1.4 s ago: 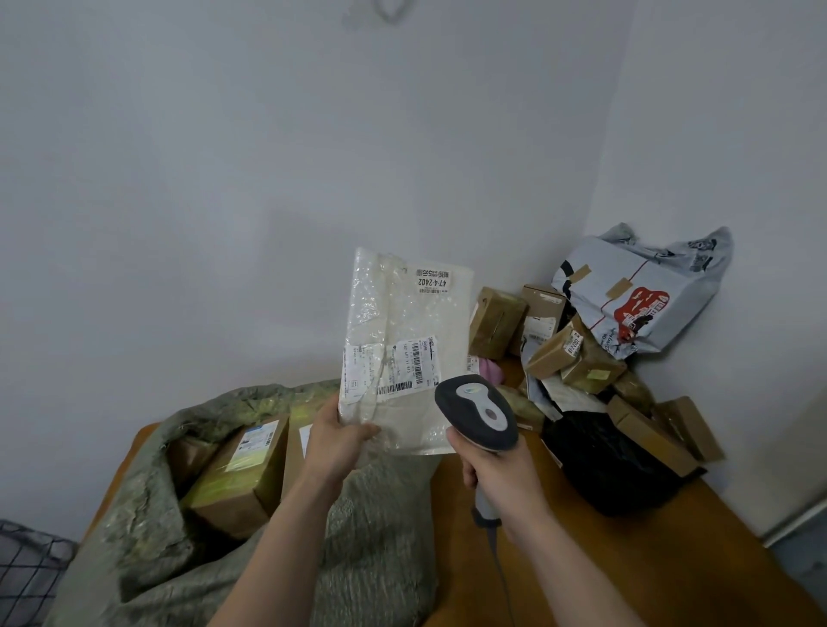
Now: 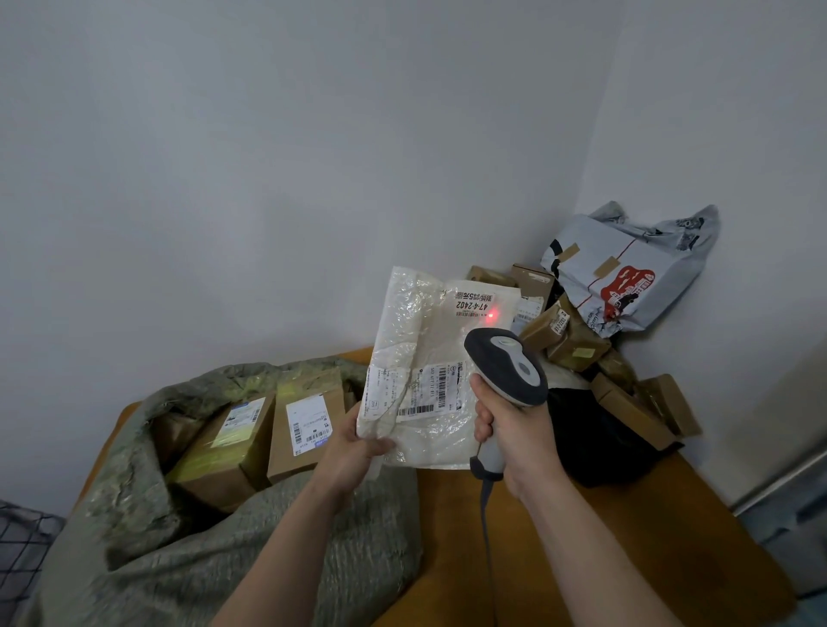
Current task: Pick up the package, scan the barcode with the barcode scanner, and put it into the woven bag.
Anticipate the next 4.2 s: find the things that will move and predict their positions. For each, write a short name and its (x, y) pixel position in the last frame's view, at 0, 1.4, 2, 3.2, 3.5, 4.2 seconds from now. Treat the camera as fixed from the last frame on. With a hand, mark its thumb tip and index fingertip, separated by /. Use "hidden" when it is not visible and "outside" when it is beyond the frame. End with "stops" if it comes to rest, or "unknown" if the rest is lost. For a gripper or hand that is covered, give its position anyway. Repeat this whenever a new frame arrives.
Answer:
white padded mailer: (433, 371) (363, 352) (370, 349) (327, 395) (316, 424) (277, 458)
gray barcode scanner: (501, 390) (425, 419) (431, 422) (396, 416) (357, 428) (327, 436)
green woven sack: (239, 530) (239, 530) (239, 530) (239, 530) (239, 530) (251, 555)
left hand: (391, 444)/(385, 407) (369, 436)/(357, 408) (376, 438)/(364, 409) (296, 431)/(274, 410) (270, 453)/(253, 432) (212, 412)/(213, 403)
right hand: (467, 377)/(477, 400) (405, 383)/(407, 405) (413, 384)/(411, 404) (366, 410)/(384, 396) (329, 422)/(342, 415) (298, 435)/(312, 426)

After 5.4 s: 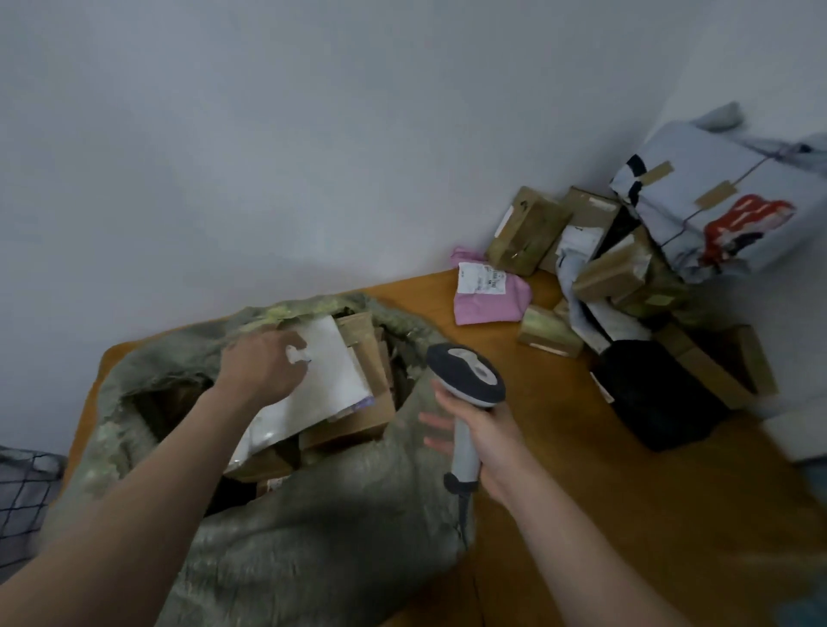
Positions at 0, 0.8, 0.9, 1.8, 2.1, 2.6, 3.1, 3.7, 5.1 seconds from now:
white padded mailer: (308, 385) (268, 377) stops
gray barcode scanner: (465, 403) (749, 438) (753, 444) (709, 426) (718, 414) (684, 439) (665, 440) (632, 443) (585, 435)
black plastic mailer: (653, 398) (653, 398) (648, 393) (600, 383) (576, 451) (558, 478) (525, 410) (505, 407) (463, 389)
left hand: (304, 359)/(305, 343) (663, 394)/(643, 373) (668, 397)/(640, 382) (598, 374)/(613, 369) (560, 409)/(545, 425) (552, 388)/(570, 386) (524, 371)/(542, 349) (514, 394)/(519, 329) (434, 374)/(432, 300)
right hand: (433, 398)/(437, 383) (712, 421)/(736, 412) (717, 425)/(738, 415) (686, 431)/(661, 394) (691, 420)/(659, 389) (652, 447)/(628, 415) (632, 451)/(605, 412) (599, 452)/(609, 475) (557, 445)/(531, 426)

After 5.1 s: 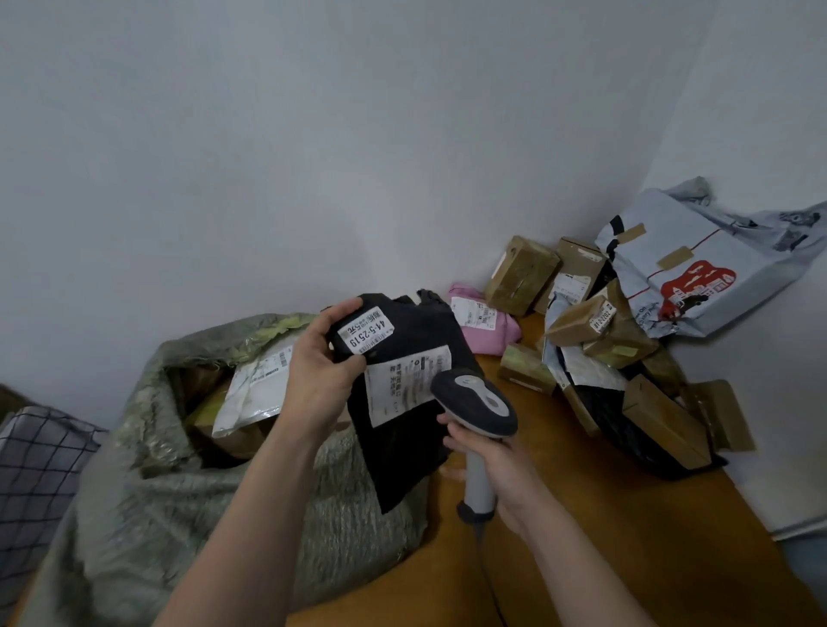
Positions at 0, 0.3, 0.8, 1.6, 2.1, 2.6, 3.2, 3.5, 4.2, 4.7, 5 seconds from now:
gray barcode scanner: (477, 429) (401, 431) (318, 388) (261, 372) (284, 387) (458, 398) (531, 421) (498, 420) (371, 349) (355, 323) (373, 301)
black plastic mailer: (403, 390) (350, 359) (302, 379) (261, 354) (290, 358) (287, 351) stops
green woven sack: (239, 478) (239, 478) (239, 478) (245, 459) (241, 469) (271, 458) (271, 472) (264, 469) (226, 479) (239, 456) (269, 450)
left hand: (362, 365)/(362, 307) (291, 367)/(274, 318) (243, 352)/(243, 358) (211, 318)/(216, 284) (234, 368)/(259, 351) (367, 363)/(365, 355) (404, 437)/(382, 411) (405, 428)/(404, 427) (310, 403)/(302, 388) (281, 367)/(262, 340) (246, 350)/(231, 344)
right hand: (446, 431)/(438, 419) (377, 431)/(368, 429) (315, 389)/(324, 371) (253, 379)/(257, 368) (270, 391)/(280, 381) (446, 391)/(448, 387) (500, 417)/(499, 411) (471, 411)/(471, 412) (358, 352)/(358, 347) (349, 317)/(359, 323) (374, 302)/(380, 298)

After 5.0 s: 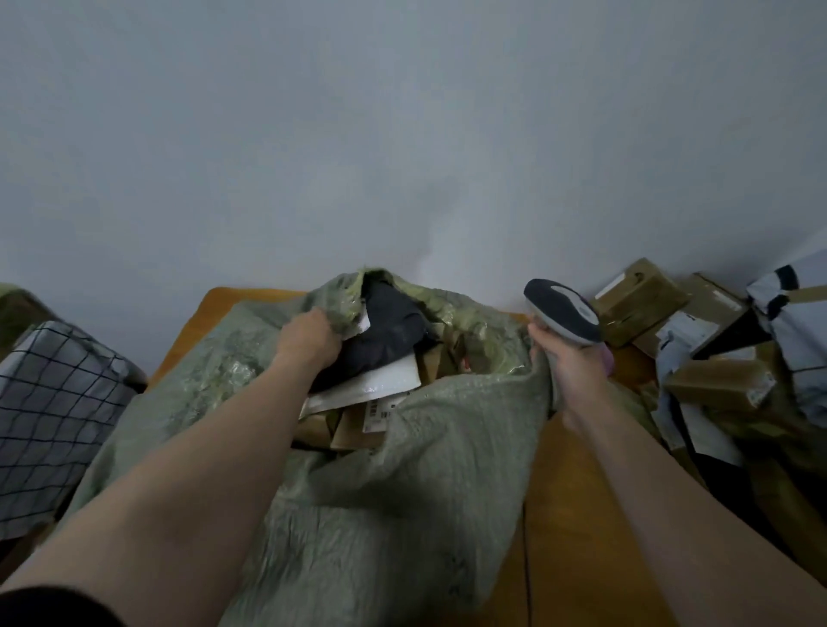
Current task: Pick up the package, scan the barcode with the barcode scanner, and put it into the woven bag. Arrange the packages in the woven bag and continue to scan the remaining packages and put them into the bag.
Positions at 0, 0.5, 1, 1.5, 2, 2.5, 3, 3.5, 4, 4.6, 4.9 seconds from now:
gray barcode scanner: (562, 334) (582, 338) (699, 550) outside outside stops
green woven sack: (349, 459) (332, 495) (404, 531) (449, 537) (415, 568) (388, 506) (401, 539) (419, 542) (440, 365) (499, 230) (462, 217)
left hand: (335, 332)/(315, 320) (508, 364)/(476, 348) (554, 450)/(536, 435) (563, 464)/(543, 461) (596, 514)/(587, 508) (314, 461)/(245, 443) (249, 425)/(269, 450) (544, 408)/(487, 290) outside outside outside
right hand: (530, 323)/(535, 318) (516, 332)/(521, 314) (627, 515)/(630, 518) (626, 616)/(632, 609) (553, 508)/(546, 411) (577, 363)/(581, 349) (604, 368)/(600, 364) (573, 354)/(549, 283) (686, 8)/(669, 4) outside outside

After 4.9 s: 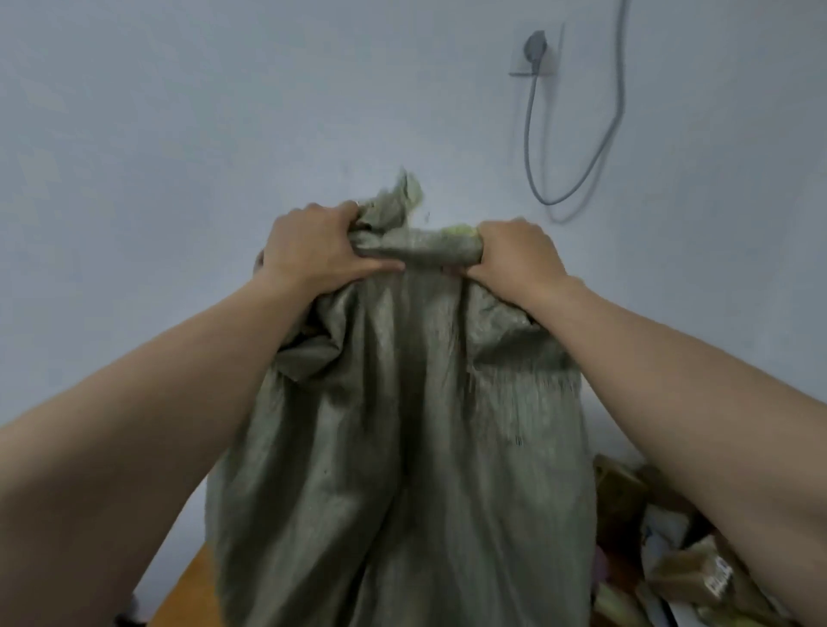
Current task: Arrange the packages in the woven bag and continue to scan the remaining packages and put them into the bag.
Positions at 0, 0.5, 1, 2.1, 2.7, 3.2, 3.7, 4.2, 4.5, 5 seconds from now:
green woven sack: (403, 440) (379, 441) (348, 425) outside outside outside outside outside outside outside
left hand: (405, 268)/(353, 234) (351, 255)/(303, 227) (342, 251)/(299, 231) (350, 522)/(355, 514) (389, 453)/(389, 424) (370, 536)/(384, 469) outside (359, 619)/(377, 529) (352, 593)/(393, 494) (357, 611)/(371, 519)
right hand: (448, 272)/(481, 261) (415, 281)/(432, 272) (394, 252)/(416, 239) (460, 528)/(444, 521) outside outside (447, 599)/(437, 523) (432, 545)/(434, 505) outside/(402, 624) outside

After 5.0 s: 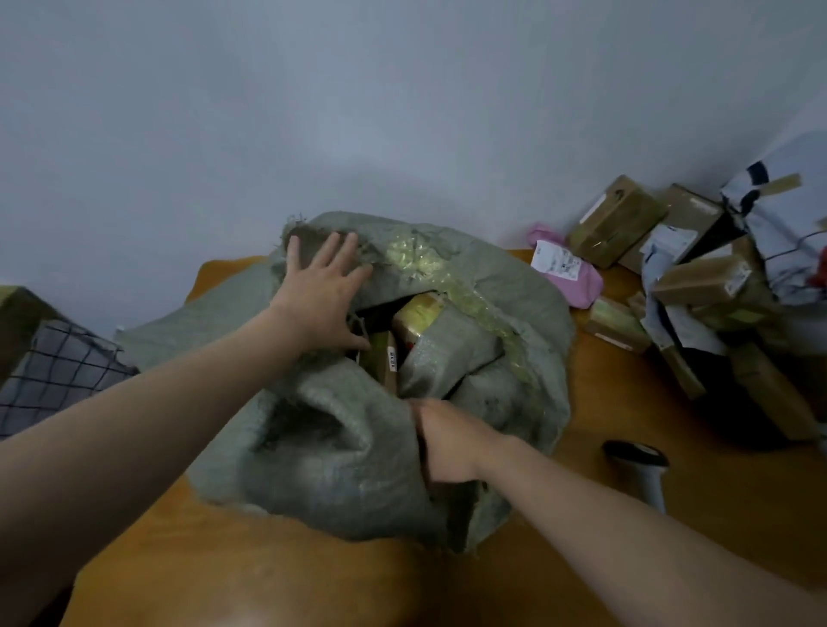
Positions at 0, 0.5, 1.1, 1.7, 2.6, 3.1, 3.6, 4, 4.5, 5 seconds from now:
gray barcode scanner: (643, 476) (643, 476) (643, 476) (643, 476) (643, 476) (643, 476) (643, 476) (643, 476) (640, 482) (662, 400)
green woven sack: (375, 388) (363, 404) (358, 394) (380, 383) (392, 382) (386, 368) (432, 431) (477, 484) (462, 495) (508, 519)
plain brown cardboard box: (416, 433) (322, 365) (278, 325) (317, 341) stops
yellow box with printed tape: (420, 317) (420, 317) (420, 317) (420, 317) (420, 317) (474, 317) (524, 361) (552, 391) (545, 430) (517, 416)
left hand: (377, 349)/(374, 262) (242, 467)/(257, 361) (370, 333)/(377, 320) (370, 286)/(367, 229) (388, 230)/(371, 237) (475, 344)/(472, 292) (549, 390)/(517, 331) (568, 428)/(536, 363) (547, 456)/(534, 397) (622, 391)/(610, 345)
right hand: (394, 465)/(383, 443) (355, 381)/(368, 351) (405, 369)/(397, 365) (443, 345)/(432, 320) (491, 325)/(510, 299) (468, 414)/(450, 375) (534, 466)/(511, 442) (576, 499)/(574, 475) (636, 491)/(656, 478) (664, 415)/(692, 391)

